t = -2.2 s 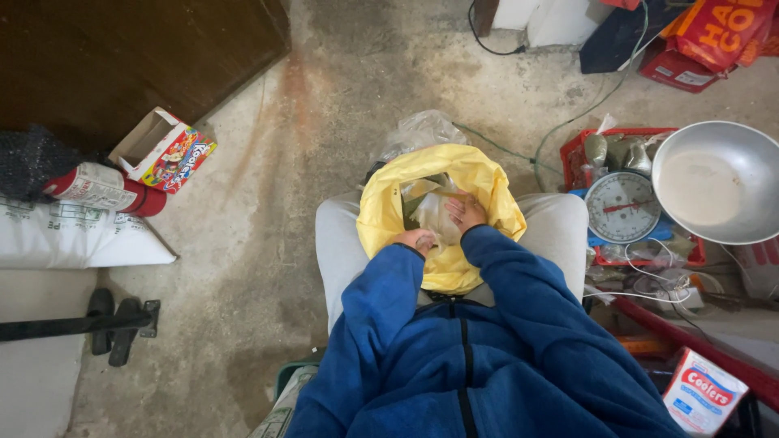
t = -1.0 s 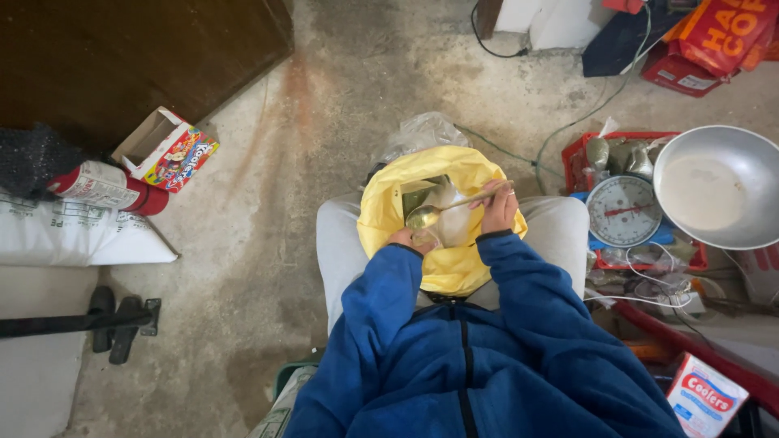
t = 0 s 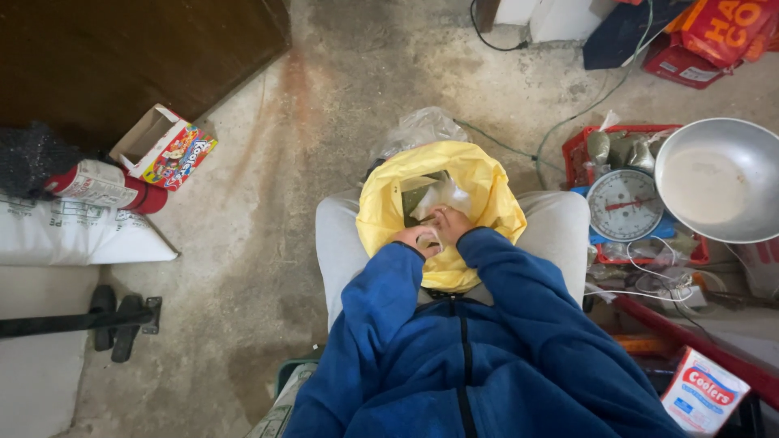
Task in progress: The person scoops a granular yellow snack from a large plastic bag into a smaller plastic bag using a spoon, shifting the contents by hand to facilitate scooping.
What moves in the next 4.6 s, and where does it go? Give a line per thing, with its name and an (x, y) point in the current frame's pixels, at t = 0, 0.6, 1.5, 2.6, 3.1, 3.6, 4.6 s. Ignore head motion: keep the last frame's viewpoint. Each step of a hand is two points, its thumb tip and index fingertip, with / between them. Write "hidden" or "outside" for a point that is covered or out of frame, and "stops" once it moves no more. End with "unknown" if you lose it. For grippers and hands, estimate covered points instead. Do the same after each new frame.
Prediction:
long gold spoon: (426, 219) (431, 193) (456, 206) (433, 193) (441, 197) (436, 194) (457, 209)
left hand: (444, 252)/(436, 233) (442, 252)/(433, 234) (440, 249)/(428, 233) (430, 241)/(440, 242) (426, 240)/(437, 236) (421, 245)/(429, 229) (439, 249)/(427, 234)
right hand: (435, 212)/(429, 214) (474, 190)/(460, 186) (515, 183)/(489, 185) (452, 198)/(442, 191) (470, 194)/(461, 192) (483, 189)/(468, 187) (510, 196)/(486, 194)

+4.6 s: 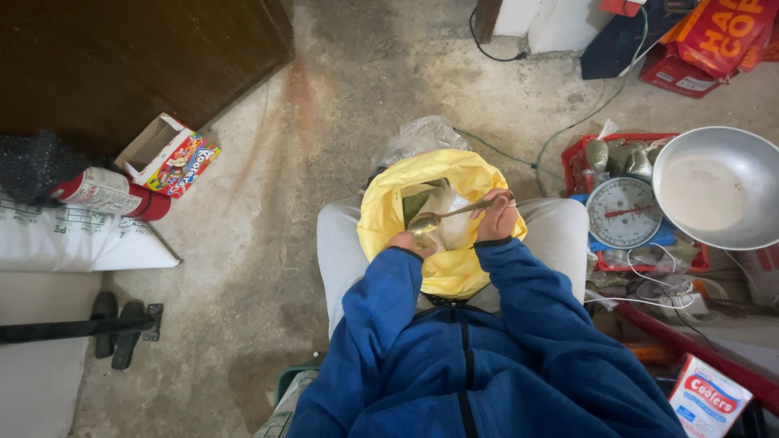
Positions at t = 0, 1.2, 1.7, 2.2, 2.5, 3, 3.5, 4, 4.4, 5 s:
long gold spoon: (456, 212) (439, 205) (437, 212) (434, 200) (444, 206) (452, 211) (441, 204) (430, 218) (437, 205) (435, 205)
small clear plastic bag: (427, 243) (434, 257) (434, 259) (429, 250) (425, 248) (423, 244) (433, 252) (434, 255) (435, 258) (430, 251)
left hand: (439, 253)/(427, 237) (448, 269)/(440, 253) (446, 271)/(438, 254) (443, 259)/(433, 244) (439, 258)/(427, 240) (436, 255)/(425, 238) (446, 266)/(437, 245) (446, 268)/(440, 249) (448, 270)/(439, 251) (444, 264)/(433, 244)
right hand: (509, 199)/(485, 197) (456, 200)/(449, 202) (469, 204)/(458, 206) (481, 197)/(465, 194) (497, 195)/(477, 193) (512, 194)/(480, 195) (464, 194)/(459, 198) (445, 221)/(436, 218) (472, 207)/(462, 204) (481, 193)/(463, 193)

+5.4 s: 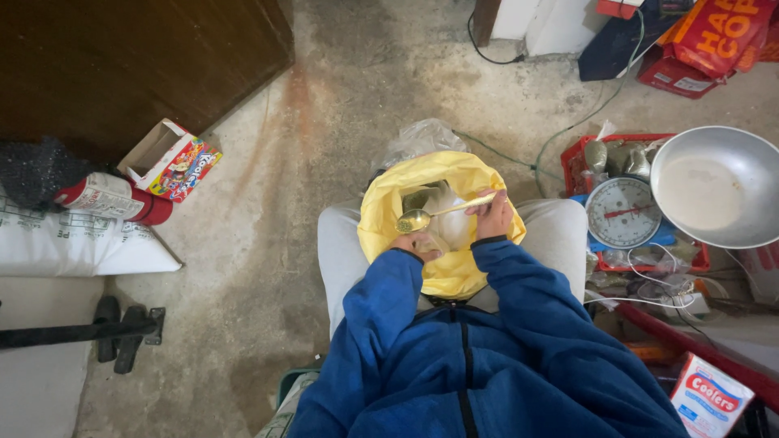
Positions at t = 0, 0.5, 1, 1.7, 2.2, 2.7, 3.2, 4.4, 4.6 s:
long gold spoon: (448, 211) (452, 213) (438, 201) (438, 201) (432, 196) (441, 206) (449, 210) (427, 206) (430, 208)
left hand: (441, 257)/(428, 240) (444, 257)/(430, 236) (437, 253)/(433, 238) (436, 253)/(433, 242) (437, 251)/(432, 239) (429, 246)/(423, 229) (435, 250)/(423, 236) (426, 253)/(434, 241) (430, 242)/(426, 237)
right hand: (507, 191)/(483, 191) (513, 187)/(480, 193) (457, 200)/(452, 198) (469, 204)/(460, 200) (477, 197)/(462, 193) (500, 191)/(476, 190) (512, 187)/(480, 190) (437, 206)/(438, 205) (446, 200)/(439, 201)

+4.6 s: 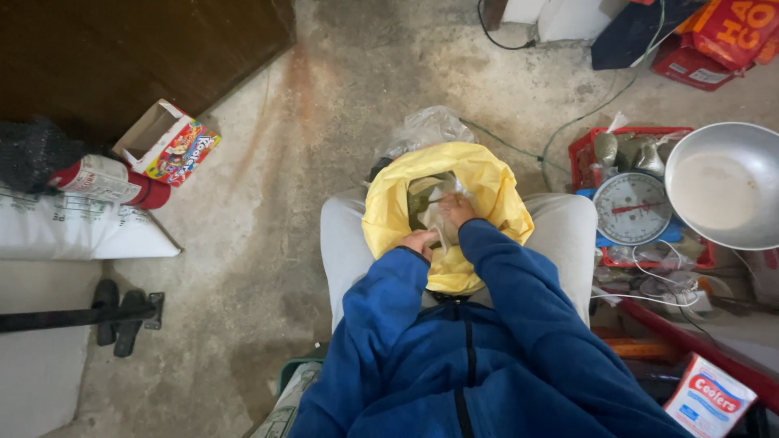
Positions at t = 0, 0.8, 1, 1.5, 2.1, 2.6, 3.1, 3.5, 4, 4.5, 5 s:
long gold spoon: (433, 201) (442, 198) (441, 198) (468, 195) (462, 198) (436, 203) (435, 205) (438, 199) (443, 197) stops
small clear plastic bag: (437, 241) (423, 235) (422, 235) (424, 235) (425, 234) (436, 258) (438, 251) (435, 248) (442, 237) stops
left hand: (434, 235)/(431, 230) (416, 239)/(422, 221) (415, 238)/(423, 220) (416, 239)/(420, 224) (418, 240)/(421, 223) (434, 271)/(444, 259) (436, 258)/(447, 253) (449, 255)/(446, 241) (432, 239)/(432, 227) (286, 278)/(283, 278) (269, 285)/(257, 297)
right hand: (450, 193)/(443, 193) (476, 190)/(462, 193) (476, 186)/(460, 188) (507, 180)/(487, 183) (489, 186)/(475, 187) (447, 199)/(446, 201) (458, 200)/(451, 198) (475, 196)/(460, 194) (474, 193)/(462, 191) stops

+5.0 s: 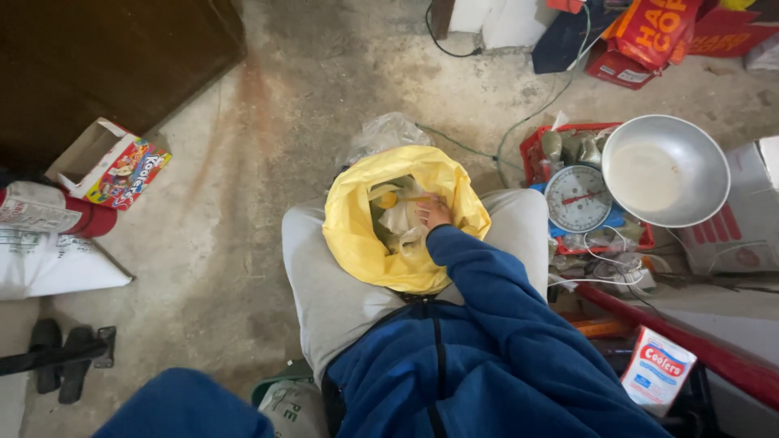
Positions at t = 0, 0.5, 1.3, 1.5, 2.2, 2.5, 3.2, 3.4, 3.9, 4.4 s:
long gold spoon: (408, 198) (411, 202) (420, 207) (431, 211) (430, 227) (410, 203) (393, 204) (403, 209) (414, 201) (425, 204)
left hand: (225, 303)/(214, 318) (363, 217)/(377, 217) (411, 251)/(403, 242) (415, 254)/(404, 239) (407, 242)/(402, 221) (403, 248)/(413, 247) (405, 254)/(414, 247) (405, 258)/(416, 252) (401, 248)/(407, 237) (403, 246)/(408, 235)
right hand: (437, 194)/(424, 195) (446, 203)/(432, 201) (463, 201)/(445, 200) (482, 198)/(462, 197) (448, 220)/(438, 223) (416, 203)/(416, 202) (401, 200)/(404, 202) (425, 204)/(418, 204) (445, 206)/(436, 207) (471, 190)/(455, 192)

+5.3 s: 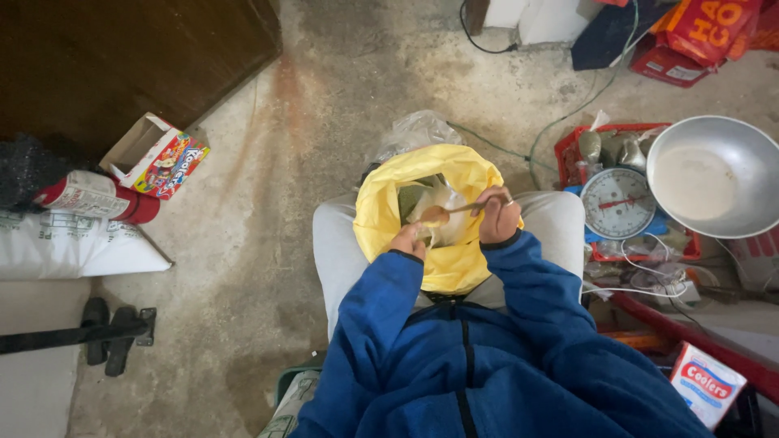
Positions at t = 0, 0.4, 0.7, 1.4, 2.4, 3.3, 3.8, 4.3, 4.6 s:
long gold spoon: (460, 209) (436, 199) (425, 202) (435, 190) (446, 200) (464, 212) (462, 196) (430, 206) (430, 203)
small clear plastic bag: (425, 236) (431, 243) (433, 244) (434, 245) (429, 239) (428, 240) (434, 252) stops
left hand: (421, 241)/(424, 223) (431, 249)/(440, 243) (431, 251)/(442, 244) (428, 250)/(441, 242) (433, 244)/(438, 234) (440, 247)/(423, 233) (440, 259)/(441, 252) stops
right hand: (494, 194)/(477, 201) (447, 195)/(447, 196) (435, 210)/(430, 204) (464, 192)/(453, 187) (496, 182)/(475, 186) (491, 190)/(474, 202) (487, 180)/(477, 188) (433, 206)/(432, 209) (444, 197)/(437, 198)

